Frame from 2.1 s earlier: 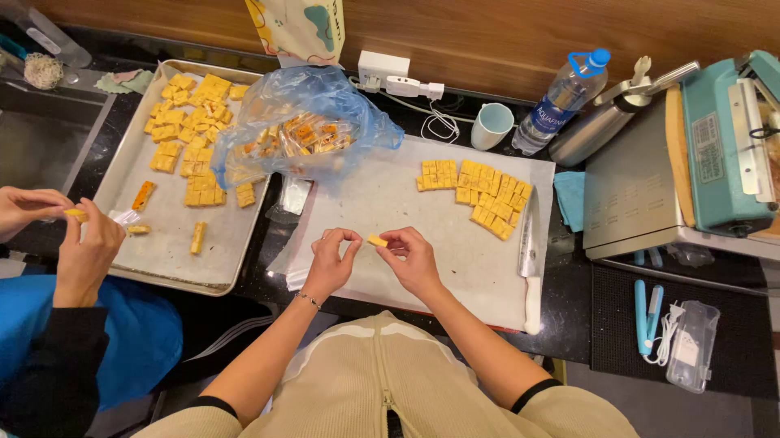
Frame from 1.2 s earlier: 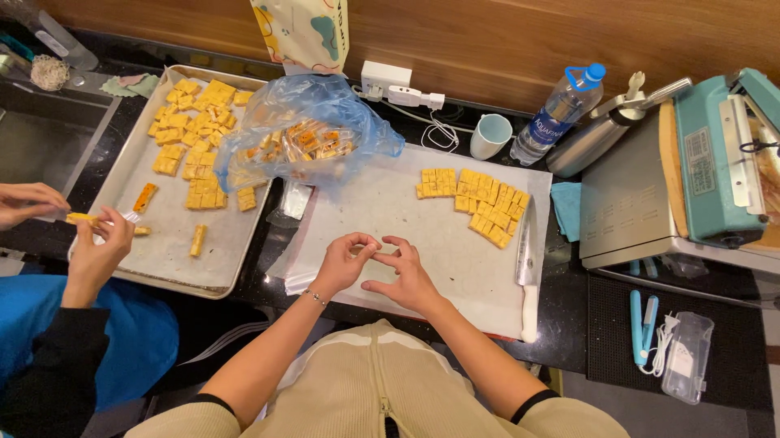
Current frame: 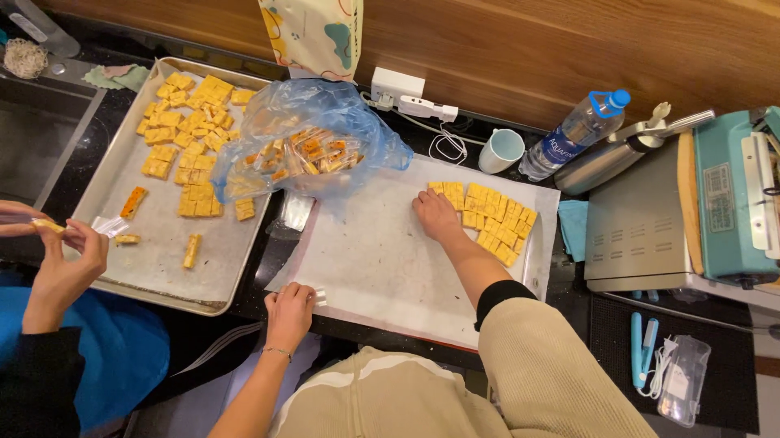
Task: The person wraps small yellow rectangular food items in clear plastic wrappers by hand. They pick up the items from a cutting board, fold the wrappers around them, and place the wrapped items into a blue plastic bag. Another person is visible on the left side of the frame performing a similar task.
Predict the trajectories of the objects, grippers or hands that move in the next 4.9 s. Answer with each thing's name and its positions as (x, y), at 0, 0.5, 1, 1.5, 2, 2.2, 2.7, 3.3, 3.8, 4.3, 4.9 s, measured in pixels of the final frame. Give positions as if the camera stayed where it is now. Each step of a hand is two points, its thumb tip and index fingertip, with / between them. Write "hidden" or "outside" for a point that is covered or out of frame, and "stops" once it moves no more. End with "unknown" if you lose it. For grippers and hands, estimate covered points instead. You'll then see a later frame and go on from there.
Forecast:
small yellow food bar: hidden (405, 246) (403, 261) (409, 273) (390, 273) (379, 270) (388, 279) hidden hidden hidden hidden
small yellow food bar: hidden (431, 210) (431, 210) (431, 210) (431, 210) (431, 210) (431, 210) (431, 210) (431, 210) (423, 217) (418, 228)
clear plastic wrapper: hidden hidden hidden hidden (335, 282) (358, 271) (379, 275) (370, 251) hidden hidden hidden
left hand: (313, 300)/(313, 296) (312, 300)/(315, 295) (315, 300)/(318, 296) (319, 298)/(319, 295) (339, 283)/(340, 282) (359, 274)/(359, 273) (375, 273)/(377, 269) (381, 249)/(381, 243) (331, 230)/(327, 219) (317, 299)/(319, 295) (319, 299)/(320, 293)
right hand: (424, 213)/(418, 207) (407, 255)/(405, 239) (403, 268)/(407, 258) (408, 281)/(412, 272) (390, 278)/(393, 266) (378, 277)/(383, 264) (394, 287)/(392, 277) (381, 295)/(386, 263) (423, 239)/(428, 225) (416, 225)/(431, 211) (419, 240)/(423, 217)

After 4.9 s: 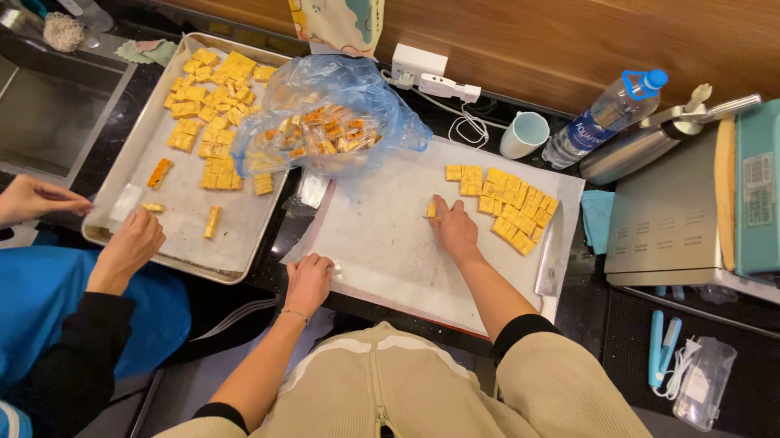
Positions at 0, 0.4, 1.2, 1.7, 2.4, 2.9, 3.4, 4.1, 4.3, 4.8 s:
small yellow food bar: hidden hidden (425, 242) (391, 252) (381, 245) hidden hidden hidden hidden hidden
small yellow food bar: (431, 209) (438, 220) (438, 220) (438, 220) (438, 220) (438, 220) (433, 216) (425, 236) (415, 246) (389, 244)
clear plastic wrapper: hidden hidden (340, 256) (375, 244) (381, 244) hidden hidden hidden hidden hidden
left hand: (330, 274)/(331, 269) (329, 274)/(331, 270) (344, 257)/(346, 257) (374, 245)/(376, 245) (391, 243)/(397, 241) (338, 132)/(330, 106) (326, 270)/(325, 265) (327, 272)/(333, 269) (331, 270)/(334, 269) (372, 242)/(374, 243)
right hand: (431, 222)/(437, 199) (438, 230)/(446, 230) (424, 249)/(428, 239) (395, 260)/(397, 249) (379, 278)/(385, 255) (425, 233)/(430, 221) (434, 222)/(438, 218) (422, 246)/(427, 237) (414, 253)/(418, 244) (391, 252)/(394, 239)

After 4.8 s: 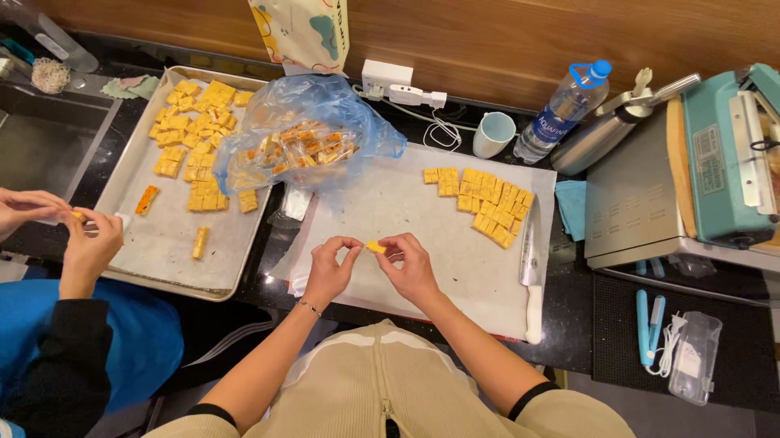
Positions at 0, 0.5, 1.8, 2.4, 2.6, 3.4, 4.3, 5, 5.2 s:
small yellow food bar: (434, 175) (434, 175) hidden hidden hidden (379, 242) (379, 247) (376, 246) (362, 243)
small yellow food bar: (427, 176) (427, 176) (420, 173) (404, 217) stops
clear plastic wrapper: (358, 247) (375, 249) hidden hidden hidden hidden hidden hidden hidden
clear plastic wrapper: hidden hidden hidden hidden hidden (350, 246) (371, 245) (374, 246) (365, 243)
left hand: (360, 247)/(362, 248) (374, 248)/(375, 250) (317, 273)/(316, 267) (321, 290)/(319, 286) (322, 289)/(321, 285) (350, 249)/(352, 248) (370, 248)/(372, 248) (377, 242)/(379, 238) (378, 242)/(380, 239)
right hand: (378, 255)/(381, 242) (382, 259)/(383, 240) (430, 182)/(423, 170) (406, 223)/(406, 210) (407, 235)/(407, 217) (383, 250)/(386, 235) (381, 249)/(385, 241) (379, 257)/(381, 244) (374, 276)/(373, 251)

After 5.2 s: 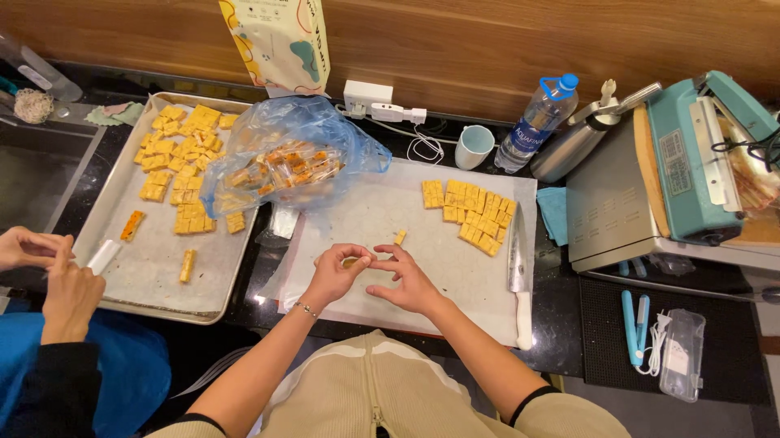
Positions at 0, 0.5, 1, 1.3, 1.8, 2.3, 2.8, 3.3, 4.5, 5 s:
small yellow food bar: (400, 236) (395, 239) (397, 234) (395, 238) (385, 257) (363, 260) (363, 266) (335, 251) hidden hidden
small yellow food bar: hidden hidden hidden hidden hidden hidden hidden hidden (389, 215) (379, 238)
left hand: (371, 258)/(372, 254) (295, 183)/(288, 163) (312, 303)/(312, 300) (314, 302)/(314, 300) (319, 297)/(320, 295) (344, 263)/(345, 264) (354, 264)/(355, 265) (352, 248)/(353, 246) (315, 298)/(316, 294) (315, 302)/(316, 300)
right hand: (369, 292)/(366, 266) (394, 250)/(400, 239) (396, 247)/(401, 226) (395, 247)/(402, 242) (387, 263)/(392, 257) (366, 268)/(367, 258) (367, 273)/(370, 257) (359, 292)/(362, 258) (398, 235)/(397, 210) (396, 254)/(395, 234)

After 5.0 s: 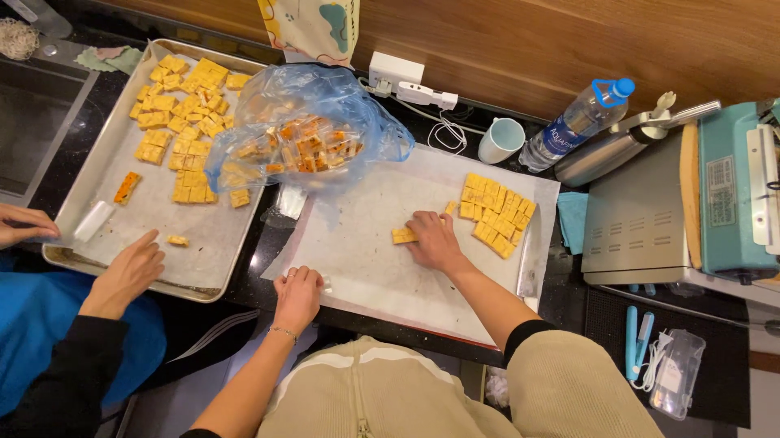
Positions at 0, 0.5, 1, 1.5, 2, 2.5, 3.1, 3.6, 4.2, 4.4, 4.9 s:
small yellow food bar: (406, 235) (399, 237) (396, 244) (392, 251) (397, 252) (360, 260) (371, 262) (359, 254) hidden hidden hidden
small yellow food bar: (397, 236) (392, 242) (385, 249) (381, 248) (381, 248) (381, 248) (381, 248) (381, 248) (375, 240) (377, 243) (386, 254)
clear plastic wrapper: hidden hidden hidden hidden hidden (342, 258) (365, 259) (360, 254) hidden hidden hidden
left hand: (318, 288)/(319, 286) (316, 289)/(319, 281) (319, 289)/(317, 286) (315, 291)/(319, 288) (319, 285)/(321, 283) (342, 258)/(343, 258) (362, 257)/(363, 258) (367, 248)/(369, 247) (311, 259)/(309, 248) (315, 289)/(316, 282) (320, 290)/(321, 287)
right hand: (407, 247)/(408, 226) (404, 248)/(402, 225) (391, 260)/(385, 238) (384, 257)/(393, 237) (400, 260)/(400, 249) (360, 269)/(364, 257) (372, 272)/(376, 256) (362, 292)/(363, 257) (373, 249)/(382, 238) (377, 248)/(381, 240) (385, 262)/(388, 252)

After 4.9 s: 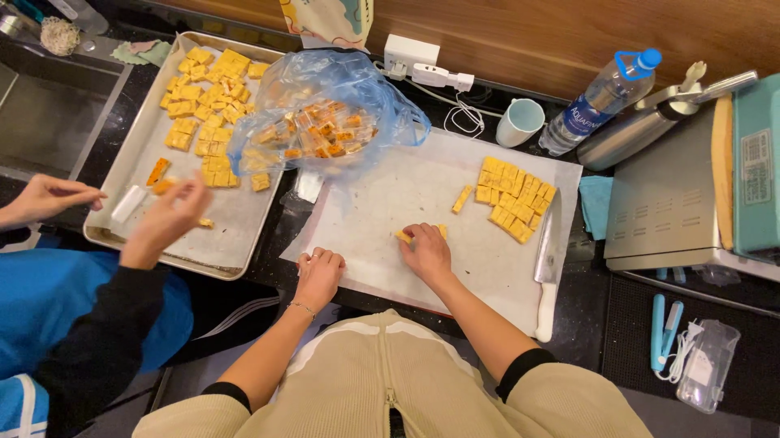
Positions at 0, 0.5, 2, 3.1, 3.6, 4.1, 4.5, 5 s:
small yellow food bar: (444, 231) (444, 231) (444, 231) (442, 233) (444, 245) (426, 243) (398, 243) (398, 245)
clear plastic wrapper: hidden hidden hidden hidden hidden (358, 246) (381, 235) (392, 240)
left hand: (340, 272)/(340, 268) (366, 243)/(367, 244) (355, 137)/(352, 117) (343, 269)/(345, 267) (344, 268)/(346, 267) (359, 248)/(360, 247) (379, 235)/(382, 235) (389, 238)/(392, 239)
right hand: (402, 244)/(406, 235) (394, 245)/(398, 229) (420, 232)/(427, 220) (434, 245)/(444, 226) (432, 250)/(448, 234) (423, 249)/(427, 236) (396, 251)/(404, 241) (393, 252)/(403, 247)

